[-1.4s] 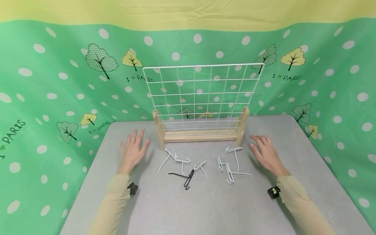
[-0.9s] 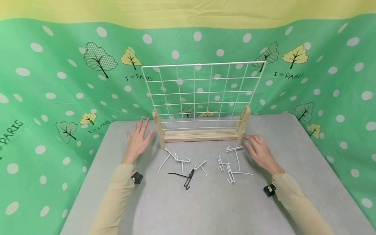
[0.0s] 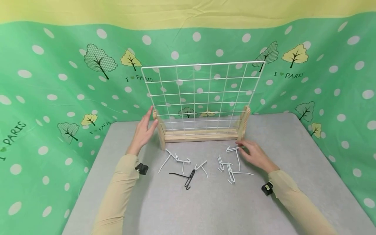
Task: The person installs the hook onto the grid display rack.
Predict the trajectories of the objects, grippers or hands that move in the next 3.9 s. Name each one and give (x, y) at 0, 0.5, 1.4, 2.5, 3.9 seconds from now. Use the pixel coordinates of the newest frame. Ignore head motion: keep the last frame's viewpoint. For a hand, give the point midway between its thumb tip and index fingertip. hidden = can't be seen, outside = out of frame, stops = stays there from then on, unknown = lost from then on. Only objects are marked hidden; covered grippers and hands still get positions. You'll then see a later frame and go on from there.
white wire hook: (236, 151) (235, 151) (237, 144) (238, 136) (243, 121)
right hand: (236, 147) (237, 149) (241, 144) (243, 136) (249, 119)

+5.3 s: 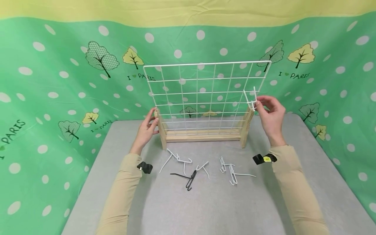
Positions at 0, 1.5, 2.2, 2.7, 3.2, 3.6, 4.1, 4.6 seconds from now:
white wire hook: (251, 102) (258, 85) (254, 90) stops
right hand: (256, 99) (261, 83) (258, 89) (258, 92) (252, 99) (245, 112) (239, 123) (234, 130)

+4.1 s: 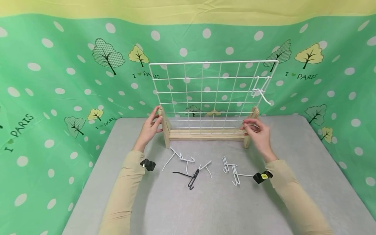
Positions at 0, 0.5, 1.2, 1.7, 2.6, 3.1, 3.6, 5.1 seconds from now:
right hand: (244, 123) (238, 130) (236, 137) (235, 142) (231, 154) (231, 162) (232, 168) (235, 173)

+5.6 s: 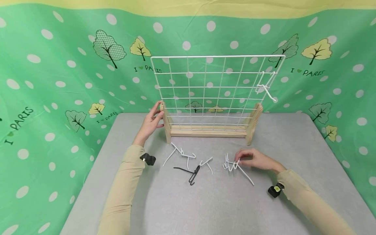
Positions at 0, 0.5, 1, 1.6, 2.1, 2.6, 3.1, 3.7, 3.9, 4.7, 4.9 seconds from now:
white wire hook: (237, 166) (237, 159) (238, 156) (237, 154) (237, 148) (237, 141) (239, 136) (240, 131) (241, 129) (242, 121) (242, 119)
right hand: (236, 164) (237, 157) (239, 155) (239, 153) (239, 147) (239, 140) (241, 135) (243, 130) (243, 129) (244, 120) (243, 118)

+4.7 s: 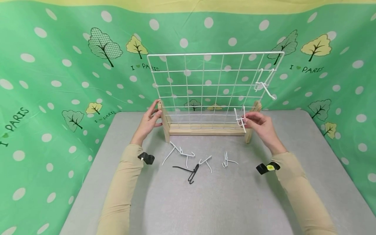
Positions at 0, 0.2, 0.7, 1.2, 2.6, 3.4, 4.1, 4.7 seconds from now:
white wire hook: (241, 119) (241, 117) (237, 113) (232, 108) (222, 86) (215, 79) (214, 81) (213, 84)
right hand: (243, 118) (242, 116) (239, 112) (233, 107) (222, 86) (214, 78) (214, 80) (213, 85)

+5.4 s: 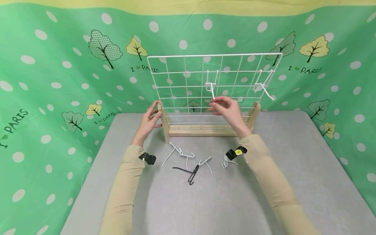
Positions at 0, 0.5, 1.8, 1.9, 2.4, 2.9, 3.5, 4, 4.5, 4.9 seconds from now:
right hand: (210, 102) (205, 112) (193, 144) (191, 146) (186, 160) (186, 169) stops

